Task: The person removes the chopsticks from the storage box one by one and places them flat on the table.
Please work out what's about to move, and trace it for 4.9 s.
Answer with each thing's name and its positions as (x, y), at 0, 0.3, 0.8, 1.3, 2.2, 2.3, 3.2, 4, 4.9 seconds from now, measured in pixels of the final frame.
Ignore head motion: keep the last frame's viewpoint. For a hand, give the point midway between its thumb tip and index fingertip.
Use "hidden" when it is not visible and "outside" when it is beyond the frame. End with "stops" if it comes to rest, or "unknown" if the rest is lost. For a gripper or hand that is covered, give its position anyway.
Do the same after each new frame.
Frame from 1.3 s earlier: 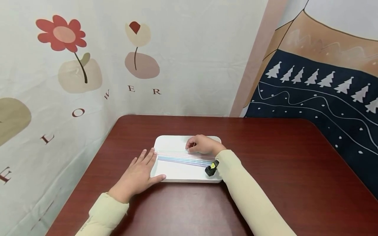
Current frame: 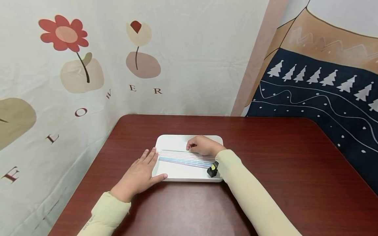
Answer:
pale green chopstick: (190, 151) (191, 150) (190, 149) (189, 147) (194, 141) (197, 140) (242, 138) (260, 143) (260, 141)
right hand: (184, 151) (184, 150) (183, 151) (182, 149) (189, 141) (192, 141) (235, 138) (254, 144) (254, 142)

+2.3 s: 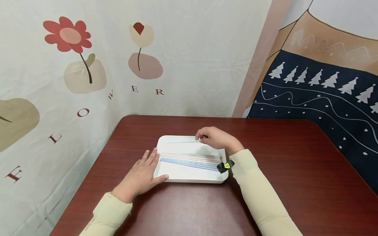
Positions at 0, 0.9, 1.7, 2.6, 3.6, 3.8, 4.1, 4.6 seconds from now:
pale green chopstick: (198, 141) (243, 139) (261, 145) stops
right hand: (193, 141) (236, 139) (255, 145) (255, 143) (228, 133) (217, 133) (195, 140) (185, 152)

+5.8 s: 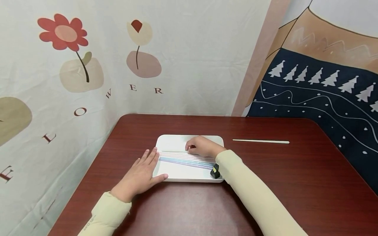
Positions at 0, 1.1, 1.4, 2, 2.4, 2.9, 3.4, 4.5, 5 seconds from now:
pale green chopstick: (190, 152) (190, 146) (191, 144) (205, 138) (220, 136) (247, 139) (260, 144) stops
right hand: (182, 153) (183, 147) (184, 145) (199, 140) (213, 138) (240, 140) (254, 145) stops

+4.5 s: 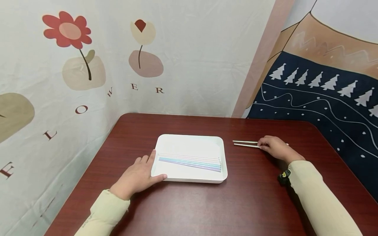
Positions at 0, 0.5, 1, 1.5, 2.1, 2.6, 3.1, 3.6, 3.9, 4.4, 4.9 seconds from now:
right hand: (255, 148) (254, 149) (252, 143) (230, 135) (202, 138) (187, 145) (181, 153) stops

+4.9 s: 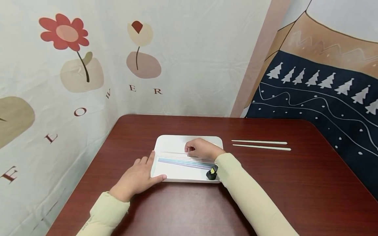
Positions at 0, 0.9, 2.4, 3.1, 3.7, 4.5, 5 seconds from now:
pale pink chopstick: (188, 153) (189, 149) (226, 138) (260, 143) (262, 150) stops
right hand: (182, 155) (184, 150) (220, 139) (254, 145) (257, 151) stops

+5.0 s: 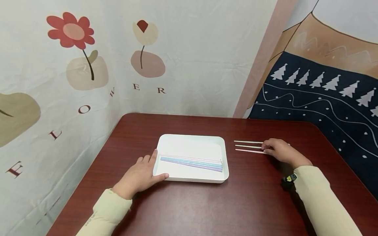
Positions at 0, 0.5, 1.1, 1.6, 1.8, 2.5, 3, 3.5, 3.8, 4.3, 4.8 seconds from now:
pale pink chopstick: (191, 157) (191, 157) (191, 157) (191, 157) (191, 157) (191, 157) (190, 157) (190, 154) (190, 154) (190, 153) (190, 148)
right hand: (259, 151) (244, 145) (218, 142) (199, 144) (193, 144) (183, 153) (182, 157) (182, 155) (181, 155) (182, 154) (182, 148)

